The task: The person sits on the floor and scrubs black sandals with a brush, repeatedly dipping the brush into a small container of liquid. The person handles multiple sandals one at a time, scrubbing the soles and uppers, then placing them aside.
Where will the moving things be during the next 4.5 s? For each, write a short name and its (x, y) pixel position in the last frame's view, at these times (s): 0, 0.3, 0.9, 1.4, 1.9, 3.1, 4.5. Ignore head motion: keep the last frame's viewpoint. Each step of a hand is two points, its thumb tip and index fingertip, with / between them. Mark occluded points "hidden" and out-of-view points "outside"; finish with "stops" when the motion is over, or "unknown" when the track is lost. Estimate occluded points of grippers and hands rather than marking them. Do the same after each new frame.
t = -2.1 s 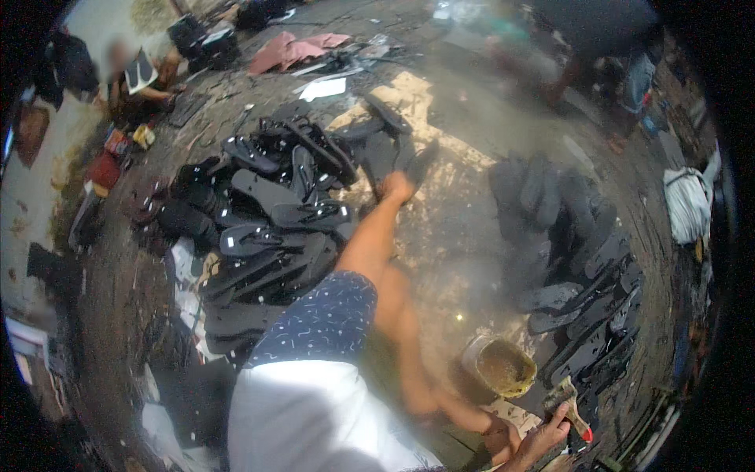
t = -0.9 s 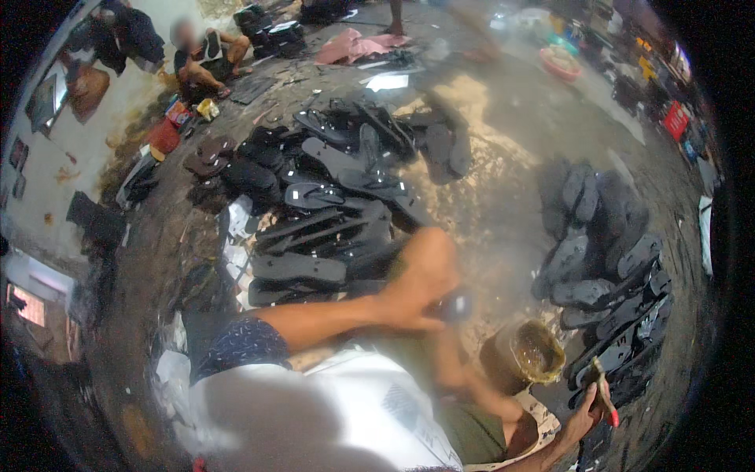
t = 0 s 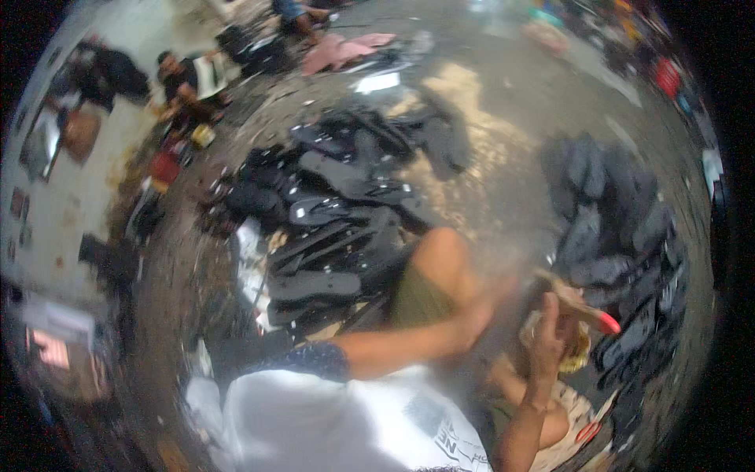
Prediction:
brush with red-tipped handle: (573, 302) (625, 306) (564, 324) (540, 306) (606, 428) (571, 330) (572, 300)
black sandal: (501, 324) (489, 328) (518, 269) (528, 256) (563, 332) hidden hidden
black sandal: (387, 195) (387, 195) hidden hidden hidden (395, 197) (502, 324)
left hand: (503, 274)/(518, 282) (487, 318)/(508, 322) (510, 224)/(531, 227) (516, 234)/(543, 257) (576, 301)/(581, 324) (380, 185)/(384, 165) (489, 275)/(522, 290)
right hand: (548, 296)/(559, 286) (614, 300)/(606, 306) (524, 320)/(536, 308) (520, 305)/(527, 289) (590, 415)/(598, 409) (565, 334)/(571, 328) (544, 303)/(552, 292)

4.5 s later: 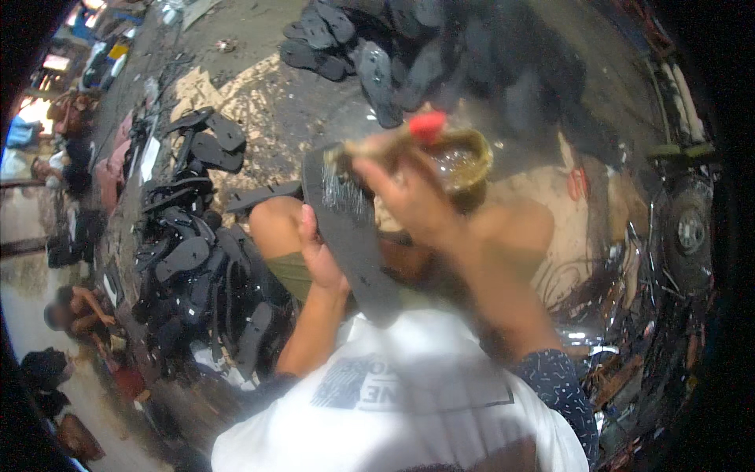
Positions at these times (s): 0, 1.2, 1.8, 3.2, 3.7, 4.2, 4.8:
brush with red-tipped handle: (387, 140) (391, 216) (380, 152) (573, 176) (440, 156) (504, 157) (396, 100)
black sandal: (350, 230) (318, 162) (330, 140) hidden hidden hidden hidden
black sandal: hidden hidden hidden hidden (163, 161) (269, 199) (351, 203)
left hand: (295, 209)/(338, 184) (286, 175)/(334, 143) (289, 147)/(333, 125) (251, 212)/(254, 187) (199, 194)/(198, 184) (288, 206)/(249, 185) (312, 196)/(356, 183)
right hand: (360, 175)/(357, 158) (393, 207)/(377, 205) (355, 173)/(356, 152) (545, 172)/(539, 171) (441, 170)/(448, 159) (525, 158)/(526, 161) (369, 126)/(380, 100)

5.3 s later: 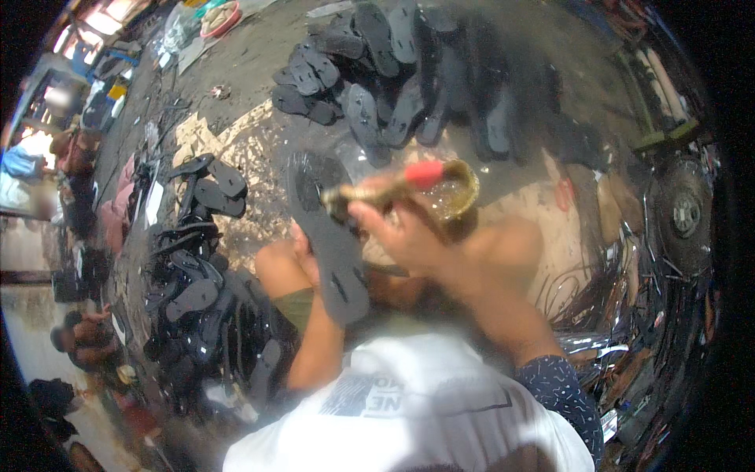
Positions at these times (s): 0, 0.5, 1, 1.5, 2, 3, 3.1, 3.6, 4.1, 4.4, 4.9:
brush with red-tipped handle: (380, 189) (420, 188) (495, 151) (390, 208) (370, 219) (514, 149) (504, 146) (427, 181) (555, 125) (367, 197) (379, 167)
black sandal: (328, 236) (360, 289) (331, 203) (336, 179) (333, 169) (384, 41) stops
black sandal: hidden hidden hidden hidden hidden (205, 347) (211, 323) (207, 282) (274, 257) (335, 256) (346, 263)
left hand: (286, 230)/(326, 201) (331, 289)/(368, 274) (306, 210)/(334, 194) (303, 183)/(333, 166) (313, 174)/(349, 164) (214, 309)/(211, 311) (212, 322)/(196, 323) (179, 293)/(169, 280) (297, 268)/(253, 237) (286, 242)/(323, 218) (290, 246)/(339, 223)
right hand: (361, 210)/(361, 190) (420, 197)/(420, 181) (468, 167)/(468, 161) (362, 228)/(350, 208) (386, 218)/(362, 225) (507, 150)/(507, 159) (496, 149)/(494, 154) (434, 185)/(439, 176) (539, 119)/(535, 116) (344, 221)/(347, 203) (358, 196)/(358, 175)

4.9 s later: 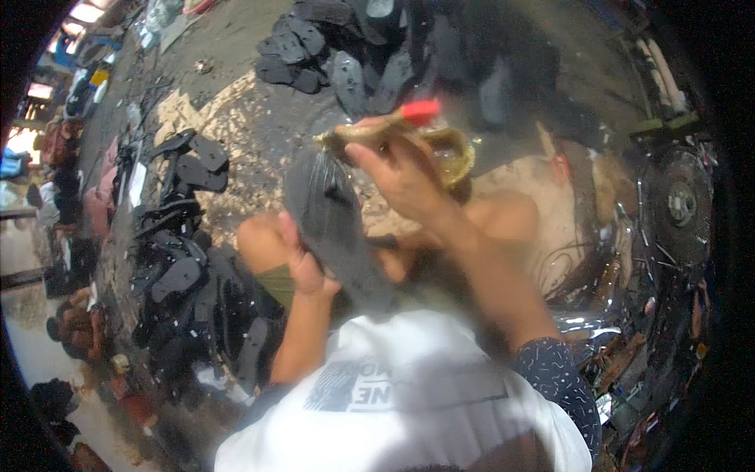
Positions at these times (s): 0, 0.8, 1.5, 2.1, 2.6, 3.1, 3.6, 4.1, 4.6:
brush with red-tipped handle: (377, 129) (502, 124) (402, 142) (418, 206) (556, 171) (507, 133) (430, 153) (546, 116) (496, 124)
black sandal: (337, 230) (339, 175) (359, 163) (370, 144) (380, 11) (379, 13) (379, 13) (379, 13) hidden
black sandal: (176, 278) (176, 278) (176, 278) (176, 278) (176, 278) (181, 271) (197, 247) (228, 230) (237, 255)
left hand: (278, 211)/(331, 187) (296, 166)/(333, 153) (312, 148)/(350, 135) (332, 125)/(380, 128) (387, 29)/(394, 36) (186, 269)/(177, 260) (194, 262)/(190, 243) (251, 255)/(241, 239) (216, 287)/(209, 276)
right hand: (354, 158)/(354, 135) (477, 133)/(476, 134) (397, 209)/(387, 164) (401, 235)/(393, 212) (534, 174)/(541, 166) (496, 137)/(497, 147) (435, 161)/(437, 149) (531, 126)/(538, 119) (485, 132)/(484, 119)

